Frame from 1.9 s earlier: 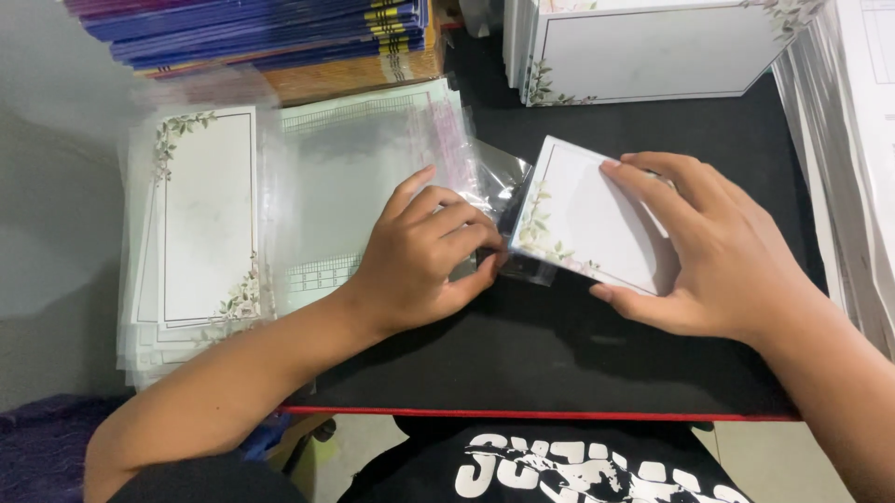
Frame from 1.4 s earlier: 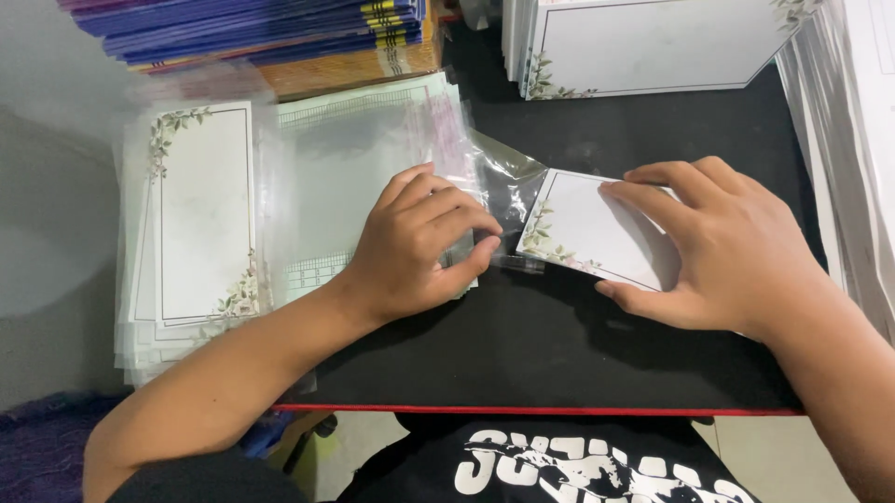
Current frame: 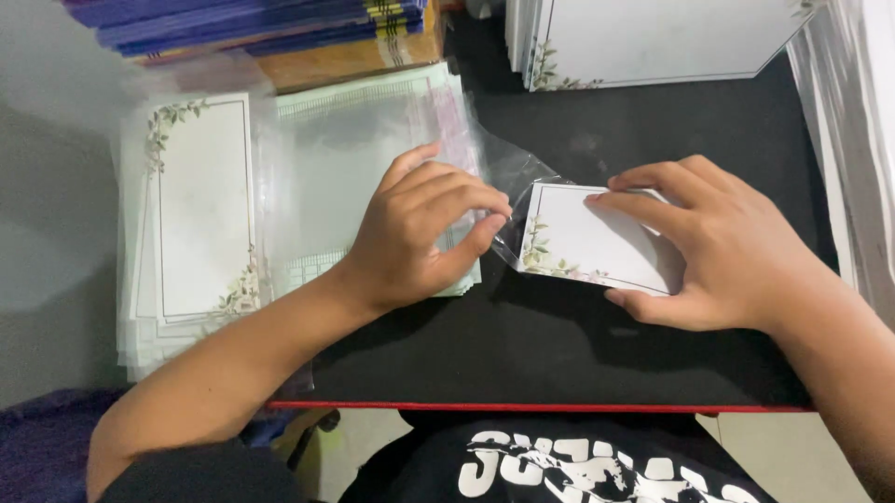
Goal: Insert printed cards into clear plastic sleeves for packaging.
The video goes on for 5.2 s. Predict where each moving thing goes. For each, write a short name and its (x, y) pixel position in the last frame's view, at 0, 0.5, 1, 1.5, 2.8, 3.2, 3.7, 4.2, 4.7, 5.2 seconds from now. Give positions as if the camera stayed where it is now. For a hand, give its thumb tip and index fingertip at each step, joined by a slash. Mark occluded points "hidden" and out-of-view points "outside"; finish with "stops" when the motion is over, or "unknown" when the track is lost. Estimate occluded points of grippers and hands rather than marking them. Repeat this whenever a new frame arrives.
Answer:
white floral invitation card with border: (615, 240) (618, 222) (588, 205) (565, 189) (478, 193) (478, 191) (438, 201) (463, 207) (508, 214) (528, 180)
clear plastic sleeve: (468, 182) (468, 180) (461, 173) (434, 174) (436, 189) (447, 186) (462, 210) (522, 247) (543, 258) (541, 214)
left hand: (502, 220)/(502, 215) (518, 293)/(533, 227) (511, 224)/(523, 181) (474, 182)/(496, 167) (467, 209)/(504, 180) (472, 208)/(506, 184) (508, 239)/(534, 221) (519, 288)/(544, 292) (521, 301)/(537, 305) (520, 299)/(526, 287)
right hand: (613, 298)/(595, 199) (585, 284)/(592, 201) (579, 279)/(603, 211) (604, 255)/(651, 154) (609, 273)/(613, 186) (608, 285)/(606, 187) (582, 341)/(555, 255) (730, 255)/(713, 256) (627, 286)/(591, 268) (620, 289)/(581, 270)

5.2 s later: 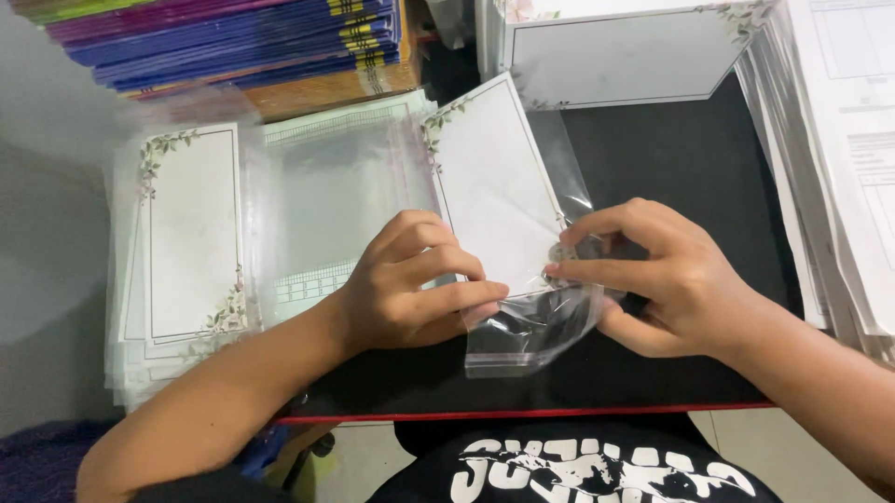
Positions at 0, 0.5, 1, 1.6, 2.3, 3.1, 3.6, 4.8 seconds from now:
white floral invitation card with border: (496, 193) (513, 201) (522, 190) (515, 187) (518, 184) (534, 198) hidden (268, 253)
clear plastic sleeve: (510, 224) (523, 202) (532, 193) (526, 190) (530, 187) (549, 199) hidden (268, 253)
left hand: (492, 303)/(499, 291) (484, 284)/(482, 283) (466, 261)/(412, 223) (464, 261)/(429, 257) (487, 300)/(442, 250) (465, 256)/(467, 246) (473, 283)/(464, 248) (344, 279)/(340, 287)
right hand: (588, 291)/(551, 274) (587, 259)/(608, 212) (606, 255)/(670, 250) (591, 264)/(615, 268) (593, 236)/(578, 244) (621, 245)/(615, 229) unknown

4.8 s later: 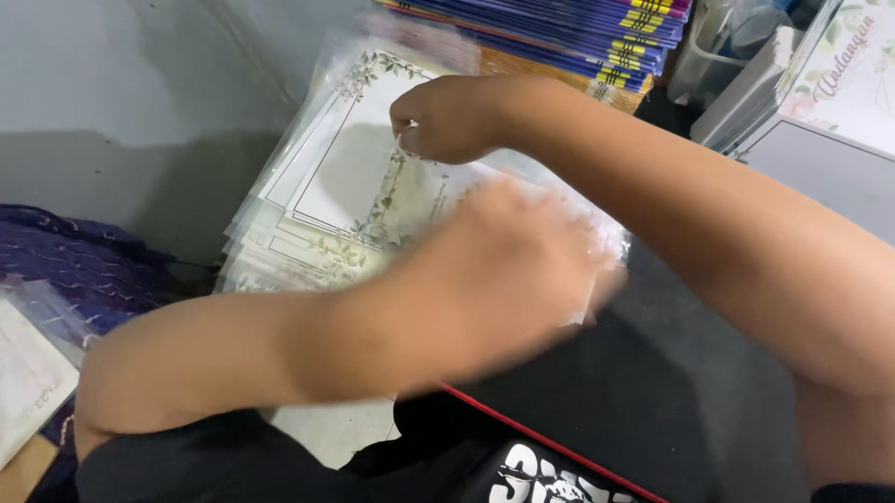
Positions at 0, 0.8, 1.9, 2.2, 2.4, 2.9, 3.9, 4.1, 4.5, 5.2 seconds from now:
white floral invitation card with border: (454, 203) (448, 242) (367, 159) (377, 155) (376, 153) (382, 151) (377, 139) stops
clear plastic sleeve: (454, 203) (447, 238) (371, 159) (381, 155) (381, 152) (388, 150) (382, 141) stops
left hand: (543, 266)/(541, 272) (364, 174)/(358, 163) (310, 249)/(282, 155) (357, 257)/(328, 220) (260, 223)/(319, 199) (344, 169)/(323, 94) (350, 165)/(361, 106) (425, 234)/(447, 182) (573, 371)/(573, 382) (709, 273)/(710, 273)
right hand: (410, 140)/(413, 150) (402, 193)/(388, 169) (421, 162)/(362, 130) (447, 183)/(403, 140) (446, 176)/(403, 132) (434, 210)/(437, 181) (532, 222)/(541, 213) (642, 298)/(666, 280) (729, 451)/(770, 387) (733, 447)/(754, 374)

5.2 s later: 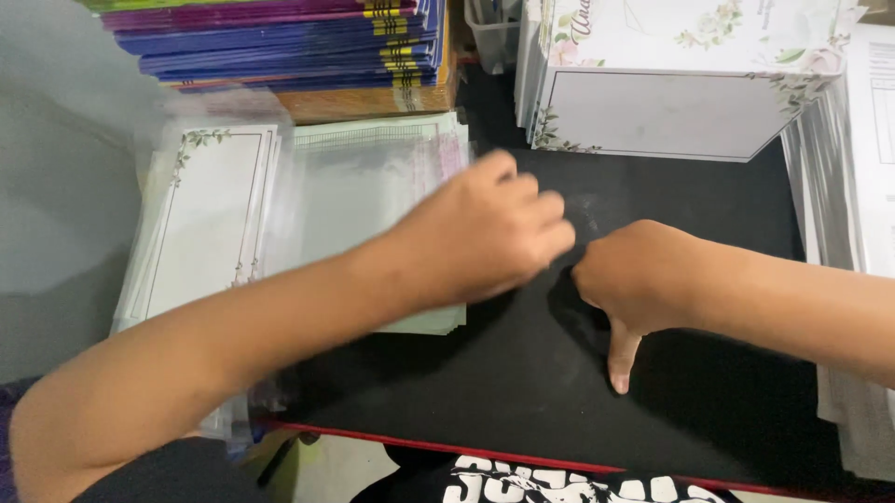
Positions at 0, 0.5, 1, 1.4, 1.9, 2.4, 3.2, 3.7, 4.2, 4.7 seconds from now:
white floral invitation card with wreath: (681, 73) (678, 80) (703, 109) (616, 269) (616, 271) (617, 273) (612, 270) (632, 281) (595, 271) (599, 270)
left hand: (537, 243)/(532, 245) (580, 109)/outside (568, 114)/(608, 90) (542, 285)/(565, 271) (542, 289)/(564, 290) (535, 283)/(555, 287) (530, 290)/(548, 288) (559, 295)/(558, 296) (514, 283)/(526, 284) (485, 282)/(499, 286)
right hand: (627, 394)/(634, 313) (622, 395)/(648, 314) (689, 273)/(674, 220) (674, 326)/(609, 291) (715, 330)/(643, 292) (757, 335)/(697, 288) (737, 339)/(690, 289) (673, 323)/(616, 288) (762, 323)/(703, 274) (756, 326)/(703, 280)

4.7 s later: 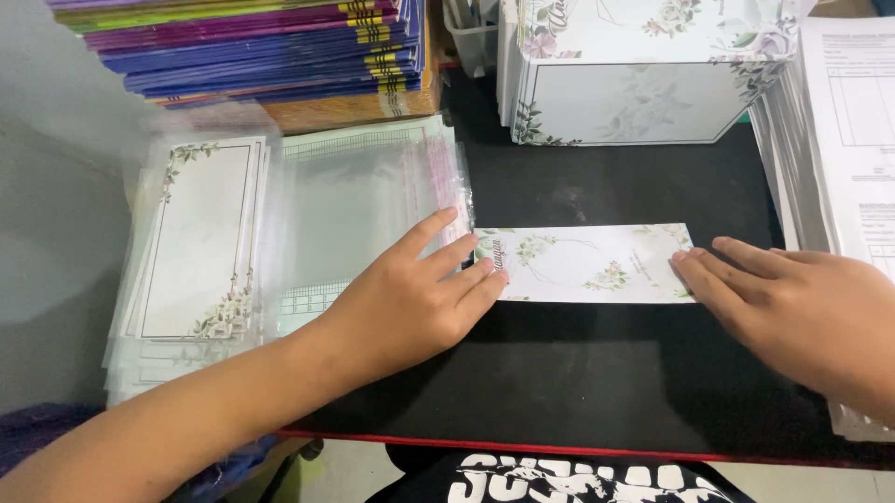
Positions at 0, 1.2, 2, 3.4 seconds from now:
left hand: (478, 275)/(492, 278) (494, 346)/(499, 327) (505, 349)/(492, 332) (509, 333)/(492, 323)
right hand: (739, 303)/(686, 263) (685, 353)/(680, 327) (607, 349)/(587, 332) (606, 345)/(582, 331)

